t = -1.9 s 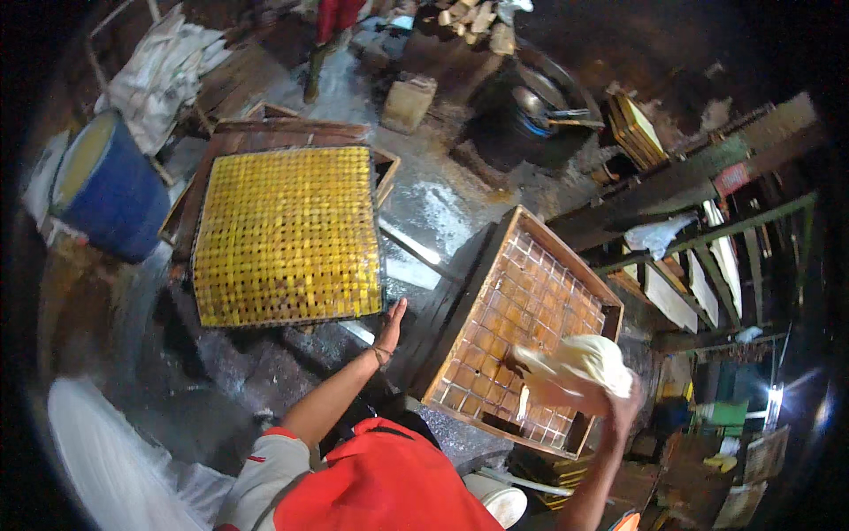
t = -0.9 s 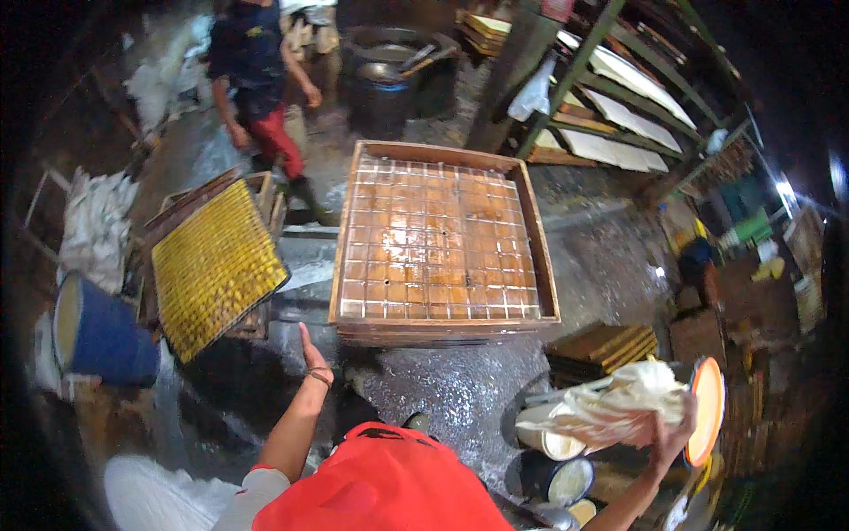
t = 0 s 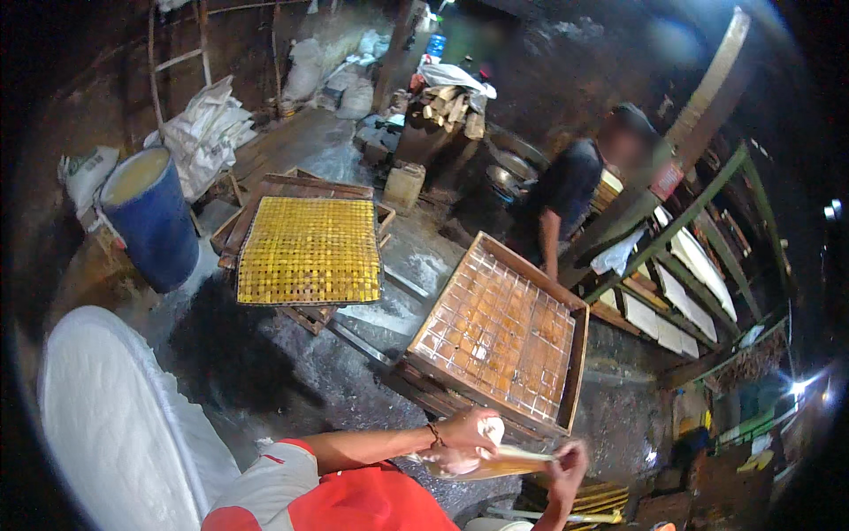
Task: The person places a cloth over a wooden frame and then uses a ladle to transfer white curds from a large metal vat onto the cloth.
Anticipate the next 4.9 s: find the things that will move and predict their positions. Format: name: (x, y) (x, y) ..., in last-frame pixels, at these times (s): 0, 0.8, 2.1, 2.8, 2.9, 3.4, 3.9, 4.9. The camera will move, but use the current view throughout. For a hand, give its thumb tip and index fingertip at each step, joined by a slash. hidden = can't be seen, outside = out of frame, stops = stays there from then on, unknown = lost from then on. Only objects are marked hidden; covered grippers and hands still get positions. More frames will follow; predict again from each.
white cloth: (484, 451) (476, 445) (482, 449) (526, 440) (503, 441) (492, 431) (494, 432) (623, 460)
left hand: (494, 452)/(498, 427) (450, 425)/(456, 414) (465, 449)/(469, 422) (513, 415)/(521, 393) (528, 422)/(532, 411) (492, 384)/(501, 372) (483, 470)/(506, 434) (434, 381)/(448, 375)
right hand: (548, 461)/(563, 454) (508, 439)/(523, 443) (520, 417)/(513, 422) (578, 448)/(587, 409) (513, 442)/(537, 399) (546, 437)/(558, 417) (539, 426)/(541, 411) (766, 460)/(771, 454)

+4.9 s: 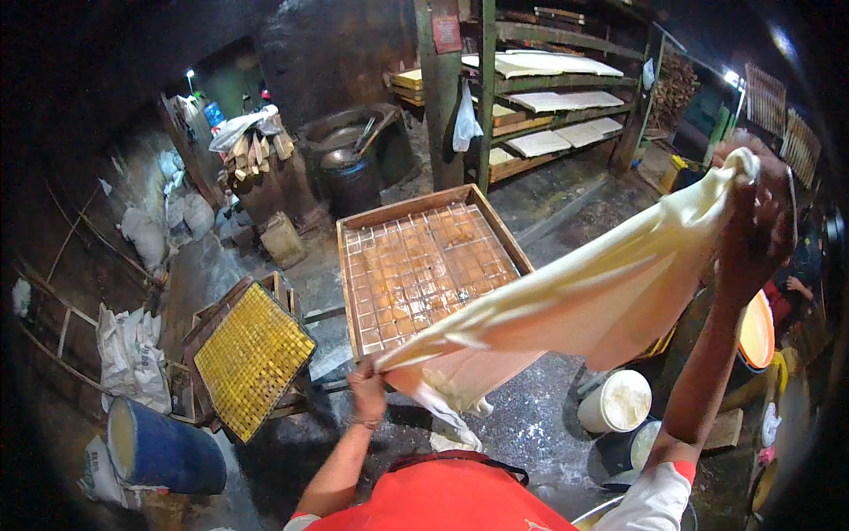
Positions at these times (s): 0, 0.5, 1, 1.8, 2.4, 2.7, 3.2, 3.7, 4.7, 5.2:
white cloth: (564, 305) (498, 343) (423, 358) (454, 395) (391, 376) (443, 362) (444, 379) (461, 243) hidden hidden
left hand: (383, 369)/(387, 356) (350, 353)/(326, 344) (245, 319)/(248, 308) (438, 383)/(436, 363) (191, 318)/(198, 313) (150, 309)/(154, 307) (221, 358)/(216, 349) (55, 204)/(59, 199) unknown
right hand: (742, 166)/(743, 153) (716, 173)/(715, 172) (639, 325)/(639, 304) (466, 392)/(456, 358) (558, 391)/(557, 358) (687, 292)/(669, 271) (659, 331)/(650, 306) (775, 168)/(772, 155) unknown

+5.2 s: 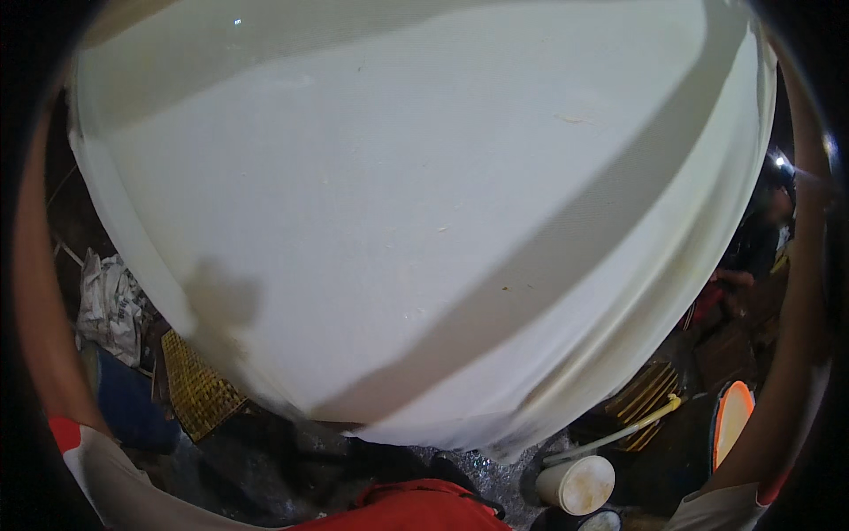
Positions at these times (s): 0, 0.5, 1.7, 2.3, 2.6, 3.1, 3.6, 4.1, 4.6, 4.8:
white cloth: hidden (410, 222) (422, 339) (435, 338) (434, 342) (428, 331) stops

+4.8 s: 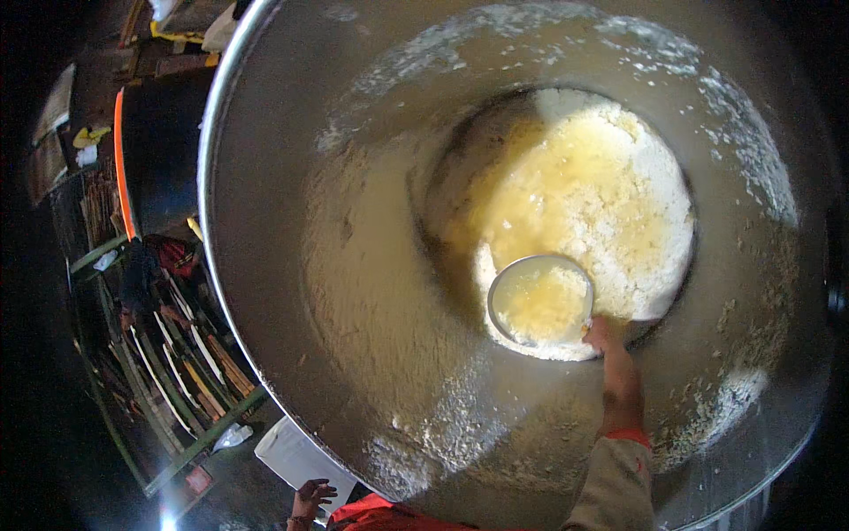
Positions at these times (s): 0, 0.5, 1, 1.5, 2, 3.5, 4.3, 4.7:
wide metal ladle: (540, 301) (544, 328) (290, 459) (283, 500) (301, 499) (523, 233) (526, 334) (379, 437)
left hand: (321, 488)/(326, 483) (363, 473)/(368, 471) (415, 479)/(417, 479) (382, 507)/(387, 503) (378, 507)/(384, 509) (337, 463)/(339, 456) (355, 461)/(358, 456) (371, 463)/(374, 453)
right hand: (584, 339)/(590, 327) (600, 382)/(606, 382) (378, 513)/(389, 527) (312, 505)/(313, 506) (326, 499)/(326, 501) (588, 269)/(590, 254) (577, 386)/(583, 386) (515, 509)/(522, 517)

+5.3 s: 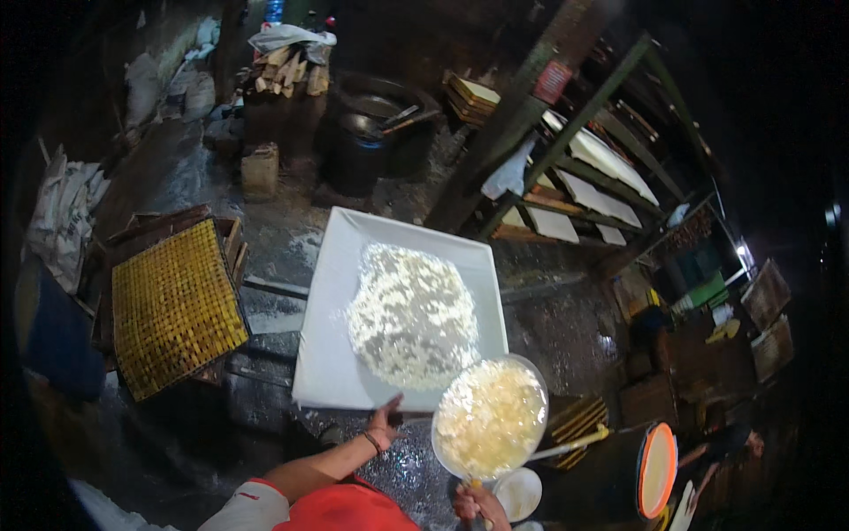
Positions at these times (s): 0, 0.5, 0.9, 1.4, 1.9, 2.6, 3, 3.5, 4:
wide metal ladle: (490, 418) (421, 313) (329, 298) outside outside outside outside (527, 530) (442, 333)
left hand: (402, 400)/(405, 401) (395, 416)/(403, 418) (384, 406)/(395, 409) (409, 458)/(401, 442) outside outside outside/(407, 520) (400, 457)/(397, 445) (395, 411)/(400, 412)
right hand: (473, 489)/(467, 495) (389, 364)/(389, 368) (332, 403)/(334, 404) outside outside outside outside outside (435, 400)/(434, 407)

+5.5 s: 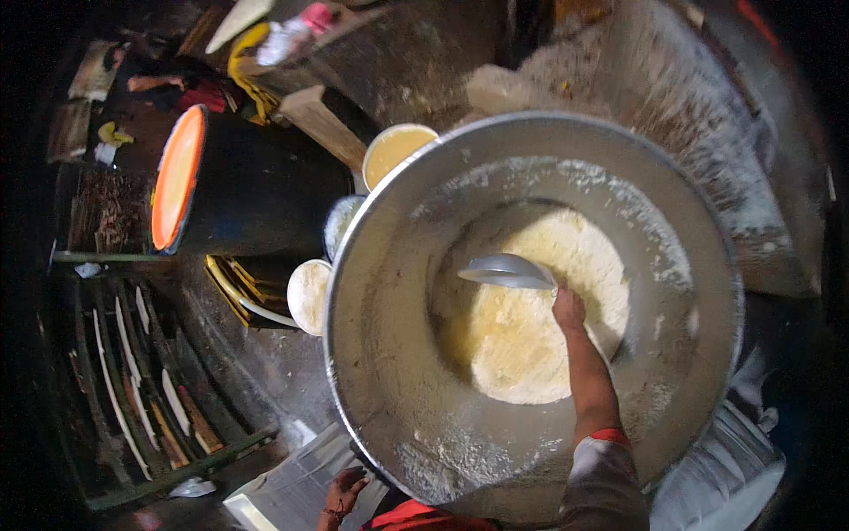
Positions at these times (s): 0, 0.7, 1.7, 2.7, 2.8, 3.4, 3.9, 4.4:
wide metal ladle: (507, 273) (527, 367) (258, 503) outside outside (337, 419) (524, 255) (489, 328)
left hand: (367, 480)/(362, 471) (368, 486)/(366, 481) outside outside outside (309, 527)/outside (317, 510)/(313, 502) (316, 519)/(324, 515)
right hand: (564, 300)/(566, 286) (562, 402)/(563, 402) (299, 524)/(298, 530) outside outside (380, 473)/(391, 471) (559, 302)/(570, 287) (517, 368)/(522, 366)

